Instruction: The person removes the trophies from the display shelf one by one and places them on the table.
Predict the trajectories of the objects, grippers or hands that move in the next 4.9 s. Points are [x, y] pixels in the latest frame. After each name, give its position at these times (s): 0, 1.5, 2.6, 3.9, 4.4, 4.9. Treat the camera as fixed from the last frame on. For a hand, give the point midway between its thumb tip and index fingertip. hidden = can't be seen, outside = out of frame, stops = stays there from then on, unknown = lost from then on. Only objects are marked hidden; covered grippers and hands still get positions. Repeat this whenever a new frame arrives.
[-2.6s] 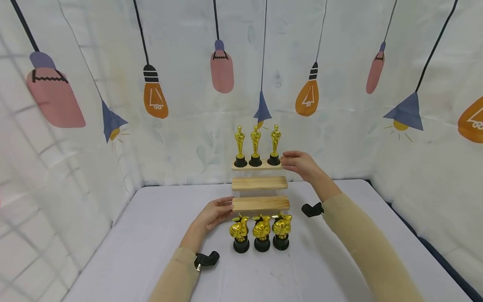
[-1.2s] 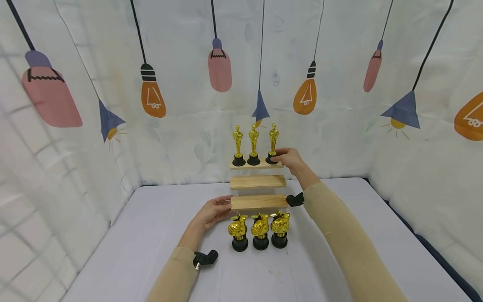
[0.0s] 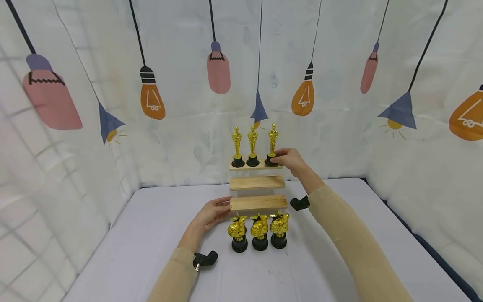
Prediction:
gold figure statuette with black base: [272, 146] [269, 158] [265, 183] [245, 219] [241, 231] [239, 247]
right hand: [265, 156] [261, 171] [257, 199] [237, 233] [235, 247] [233, 259]

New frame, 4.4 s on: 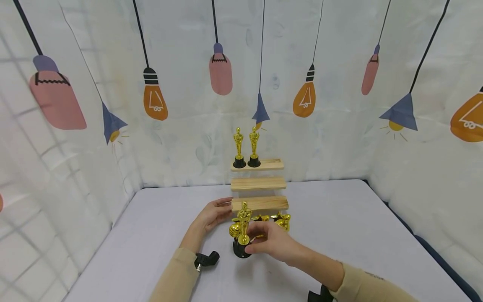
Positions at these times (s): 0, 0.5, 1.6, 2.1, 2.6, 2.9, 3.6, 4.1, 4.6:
gold figure statuette with black base: [243, 231] [241, 247] [240, 255] stops
right hand: [236, 246] [235, 259] [234, 267] [235, 264] [237, 266] [242, 267] [249, 257] [258, 228] [265, 194]

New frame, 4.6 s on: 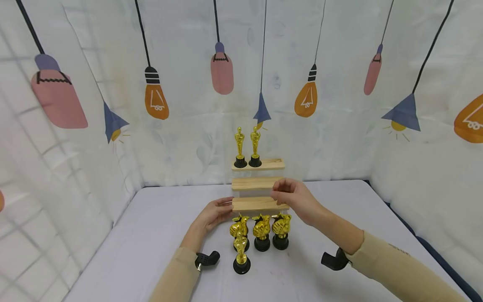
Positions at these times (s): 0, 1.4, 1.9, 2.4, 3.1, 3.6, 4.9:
right hand: [265, 194] [258, 162] [254, 159] [252, 157] [248, 156] [247, 157] [248, 161]

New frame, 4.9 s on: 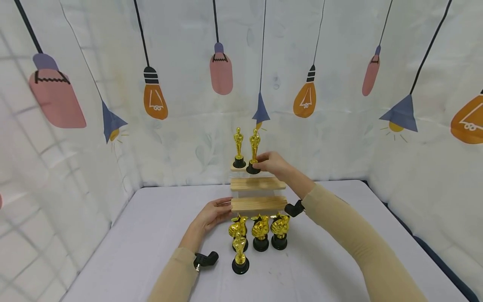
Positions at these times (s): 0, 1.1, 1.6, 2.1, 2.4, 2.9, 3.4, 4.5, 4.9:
gold figure statuette with black base: [254, 152] [261, 163] [264, 172] [268, 182] [272, 187] [276, 200] [275, 215] [267, 239] [263, 248]
right hand: [247, 162] [253, 175] [255, 184] [259, 195] [263, 201] [266, 215] [266, 230] [259, 253] [256, 260]

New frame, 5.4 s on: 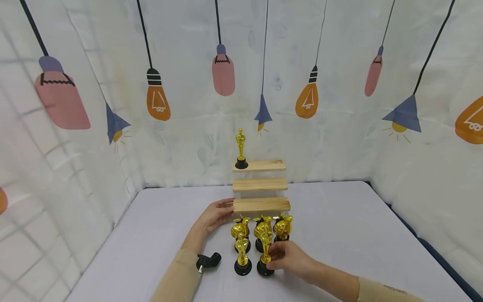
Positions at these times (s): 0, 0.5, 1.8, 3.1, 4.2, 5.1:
right hand: [260, 265] [258, 265] [283, 264] [286, 195] [265, 163] [251, 160]

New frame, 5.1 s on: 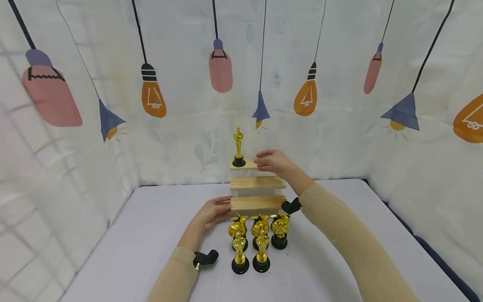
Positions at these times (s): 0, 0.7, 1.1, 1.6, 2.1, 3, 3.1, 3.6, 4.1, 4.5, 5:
gold figure statuette with black base: [239, 147] [239, 147] [239, 146] [238, 148] [239, 147] [243, 142] [244, 140] [249, 139] [254, 145] [263, 154] [270, 163]
right hand: [249, 158] [240, 156] [233, 156] [231, 158] [232, 157] [236, 153] [237, 152] [242, 151] [247, 157] [255, 167] [262, 177]

